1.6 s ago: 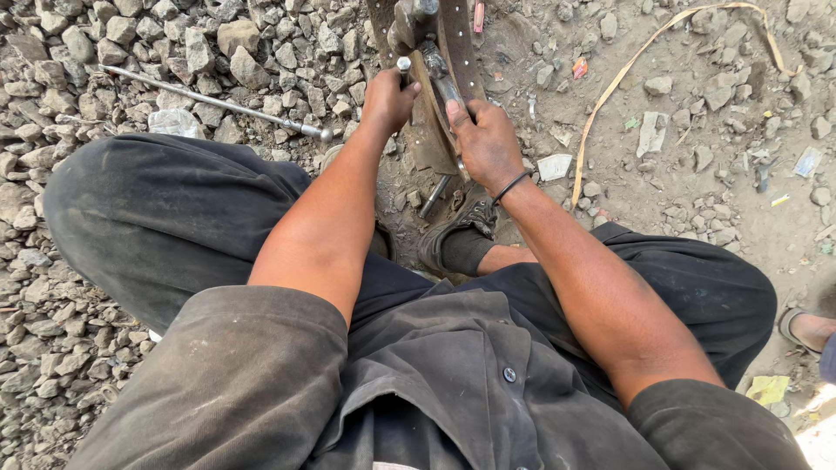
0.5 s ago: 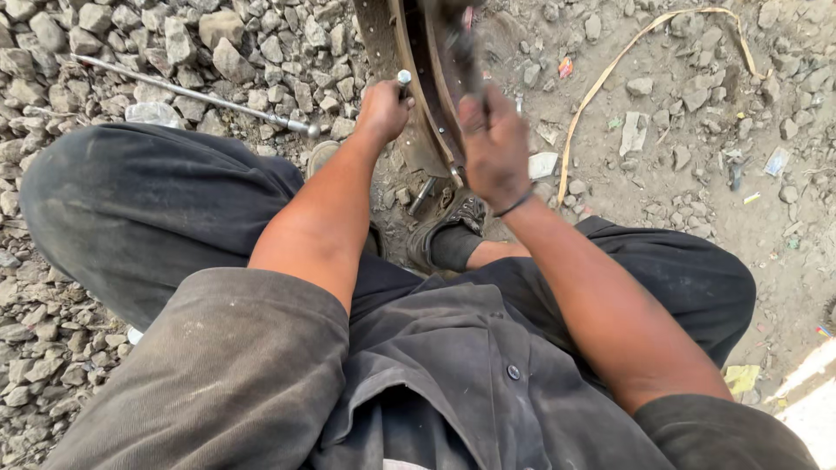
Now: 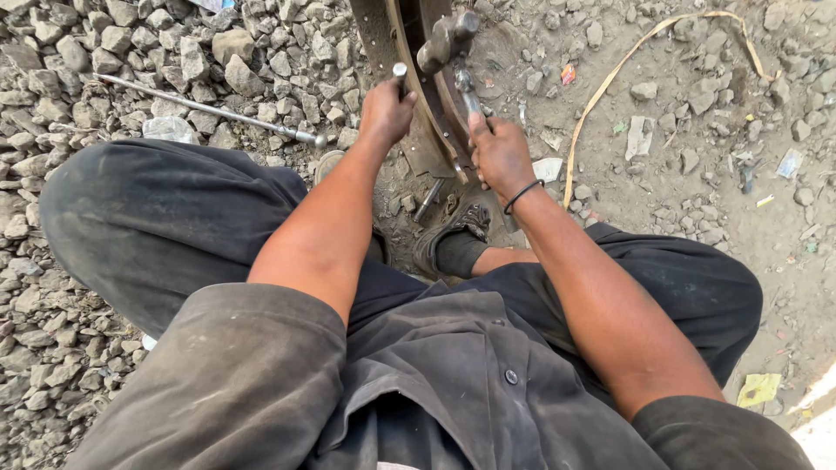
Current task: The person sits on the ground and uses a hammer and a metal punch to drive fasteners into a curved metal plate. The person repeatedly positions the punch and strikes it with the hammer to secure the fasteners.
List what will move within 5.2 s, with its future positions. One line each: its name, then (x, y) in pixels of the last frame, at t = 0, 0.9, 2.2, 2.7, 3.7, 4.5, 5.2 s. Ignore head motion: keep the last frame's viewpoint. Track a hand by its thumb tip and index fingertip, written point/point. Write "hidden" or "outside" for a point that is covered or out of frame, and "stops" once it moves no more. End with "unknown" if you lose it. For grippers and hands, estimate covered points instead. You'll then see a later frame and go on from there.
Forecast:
ball-peen hammer with metal handle: (462, 81) (454, 89) (461, 104) (438, 114) (432, 125) (446, 48) (442, 33)
short metal punch: (400, 74) (401, 85) (370, 73) (337, 54) (340, 55) (385, 51) (376, 59)
left hand: (413, 95)/(404, 91) (417, 106)/(406, 109) (394, 80)/(382, 91) (356, 53)/(360, 55) (359, 56)/(362, 58) (388, 59)/(389, 62) (383, 68)/(383, 66)
right hand: (474, 114)/(474, 144) (465, 120)/(464, 153) (467, 135)/(467, 163) (449, 146)/(453, 173) (442, 155)/(445, 181) (452, 92)/(451, 120) (449, 90)/(448, 109)

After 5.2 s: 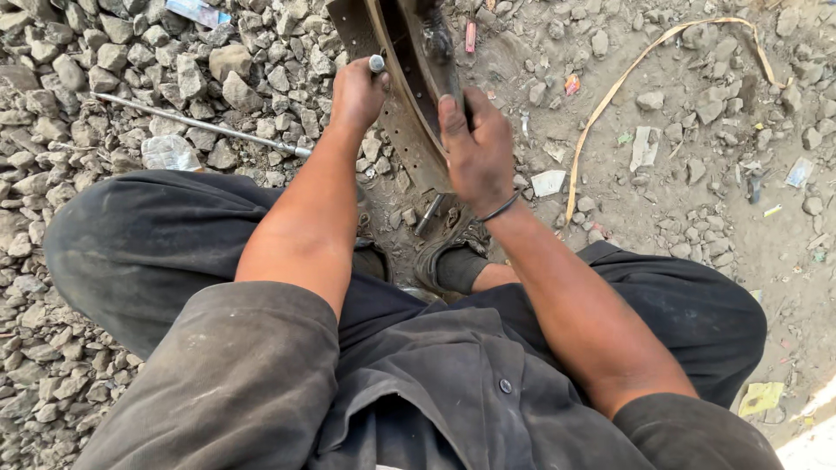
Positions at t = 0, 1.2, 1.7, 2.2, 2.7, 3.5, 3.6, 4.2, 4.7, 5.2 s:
ball-peen hammer with metal handle: (441, 52) (421, 93) (419, 96) (451, 62) (431, 97) (430, 70) (445, 71) (459, 70) (430, 85) (425, 80)
short metal punch: (376, 67) (319, 60) (321, 55) (379, 60) (386, 70) (390, 72) (385, 68) (388, 72) (371, 87) (385, 101)
left hand: (383, 76)/(383, 74) (341, 47)/(345, 46) (342, 49)/(347, 46) (376, 61)/(379, 59) (380, 69)/(389, 57) (385, 69)/(392, 62) (380, 69)/(389, 60) (386, 73)/(392, 64) (374, 82)/(382, 64) (384, 93)/(387, 72)
right hand: (448, 111)/(448, 127) (432, 130)/(435, 159) (431, 132)/(436, 161) (452, 125)/(443, 135) (437, 129)/(435, 156) (448, 125)/(447, 153) (454, 130)/(452, 150) (472, 128)/(466, 146) (447, 116)/(472, 146) (445, 116)/(465, 151)

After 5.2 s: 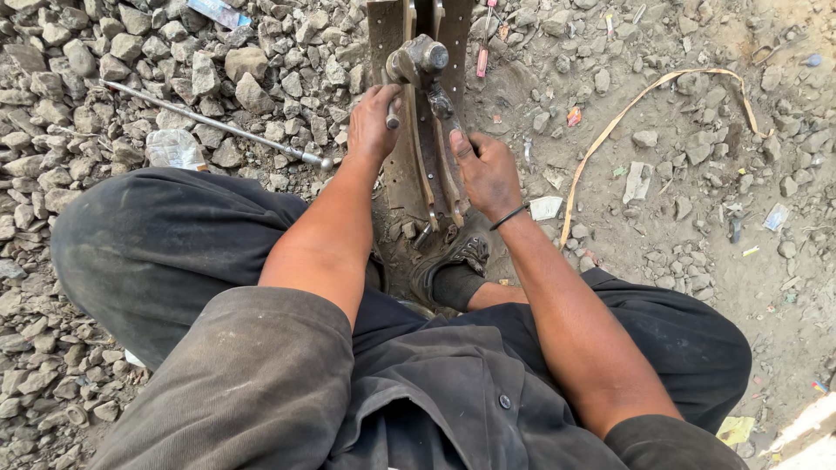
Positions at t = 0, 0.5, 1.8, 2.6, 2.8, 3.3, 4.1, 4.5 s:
ball-peen hammer with metal handle: (438, 99) (448, 103) (423, 104) (431, 112) (444, 104) (449, 104) (475, 118) (466, 144)
short metal punch: (393, 115) (392, 103) hidden hidden (373, 64) (382, 70) (396, 75) (344, 59)
left hand: (392, 107)/(397, 87) (389, 98)/(395, 84) (401, 84)/(397, 80) (404, 83)/(403, 57) (388, 59)/(387, 58) (390, 66)/(394, 66) (400, 70)/(403, 65) (363, 36)/(377, 44)
right hand: (454, 135)/(469, 170) (445, 148)/(457, 163) (424, 123)/(440, 135) (437, 128)/(462, 151) (448, 124)/(469, 153) (455, 121)/(462, 156) (477, 133)/(488, 161) (460, 151)/(466, 178)

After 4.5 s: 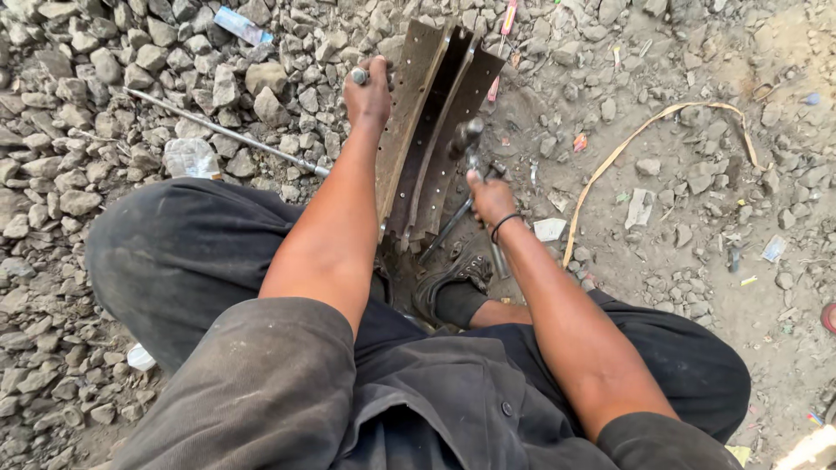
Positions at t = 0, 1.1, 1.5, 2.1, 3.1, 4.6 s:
ball-peen hammer with metal handle: (473, 162) (460, 182) (460, 183) (462, 185) (456, 131) (458, 179)
short metal punch: (359, 76) (374, 79) (378, 82) (408, 79) hidden (386, 69)
curved rusty metal plate (brake shoe): (428, 131) (432, 131) (432, 132) (433, 131) (444, 123) (435, 127)
left hand: (379, 55)/(392, 63) (390, 67)/(403, 64) (392, 70)/(404, 65) (414, 65)/(417, 69) (427, 89)/(434, 75) (403, 51)/(409, 44)
right hand: (467, 169)/(472, 195) (453, 190)/(463, 215) (451, 193)/(463, 217) (455, 193)/(463, 215) (458, 148)/(482, 174) (458, 184)/(468, 214)

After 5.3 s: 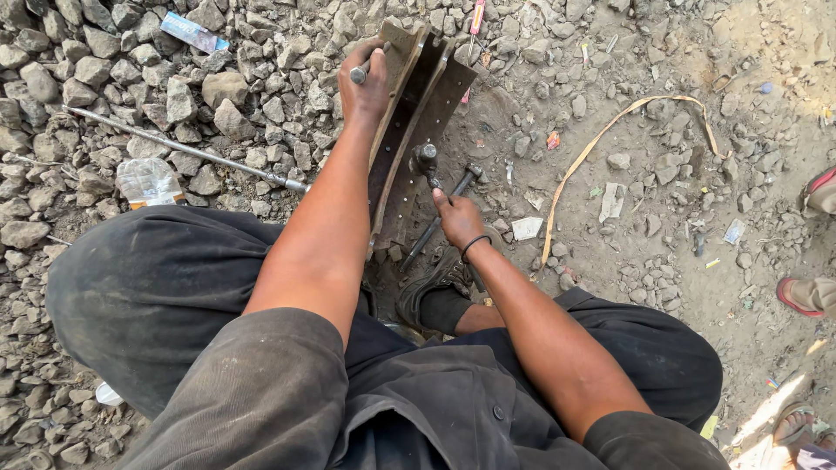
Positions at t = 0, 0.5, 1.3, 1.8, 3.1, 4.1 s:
ball-peen hammer with metal handle: (434, 183) (432, 183) (512, 84) (463, 143) (421, 126) (462, 167)
short metal punch: (361, 72) (362, 73) (409, 57) (364, 4) hidden (358, 35)
left hand: (375, 48)/(379, 39) (377, 44)/(379, 41) (405, 47)/(410, 60) outside/(387, 20) (404, 39)/(411, 42) (387, 25)/(399, 20)
right hand: (433, 188)/(444, 217) (432, 188)/(443, 218) (496, 159)/(484, 156) (464, 168)/(473, 184) (440, 156)/(436, 146) (459, 173)/(458, 200)

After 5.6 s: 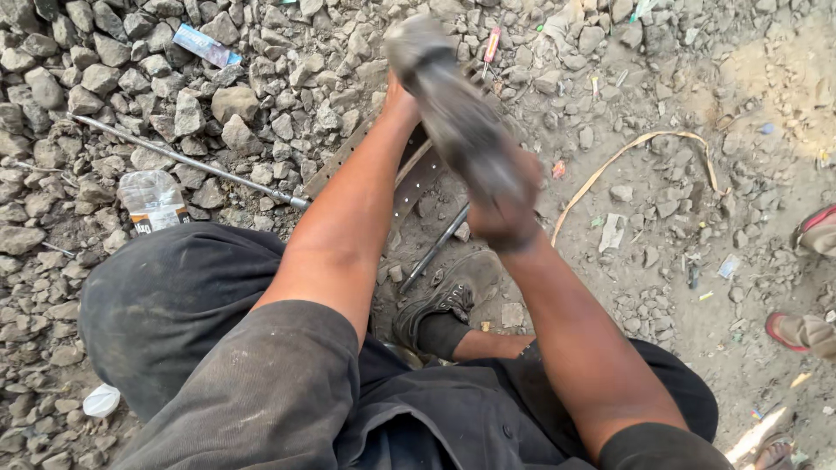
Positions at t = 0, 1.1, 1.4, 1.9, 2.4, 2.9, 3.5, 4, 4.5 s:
ball-peen hammer with metal handle: (464, 131) (508, 170) (501, 180) (485, 181) (487, 180) (486, 187) (506, 193) (513, 198) (505, 198)
short metal punch: hidden (409, 66) (434, 110) (429, 127) (439, 139) (441, 126) (454, 148) (451, 139) (447, 130)
curved rusty metal plate (brake shoe): (398, 157) (405, 152) (389, 137) (387, 140) (388, 139) (393, 136) (393, 136) (393, 136) (402, 141)
left hand: (444, 67)/(430, 54) (446, 56)/(457, 56) (459, 110)/(464, 108) (454, 122)/(458, 117) (462, 131)/(466, 123) (464, 125)/(465, 118) (467, 137)/(470, 128) (469, 139)/(468, 137) (469, 123)/(471, 111)
right hand: (457, 137)/(466, 151) (507, 170)/(492, 196) (496, 181)/(485, 203) (480, 186)/(472, 211) (477, 187)/(471, 213) (475, 207)/(478, 217) (487, 206)/(486, 219) (494, 209)/(492, 190) (484, 210)/(487, 222)

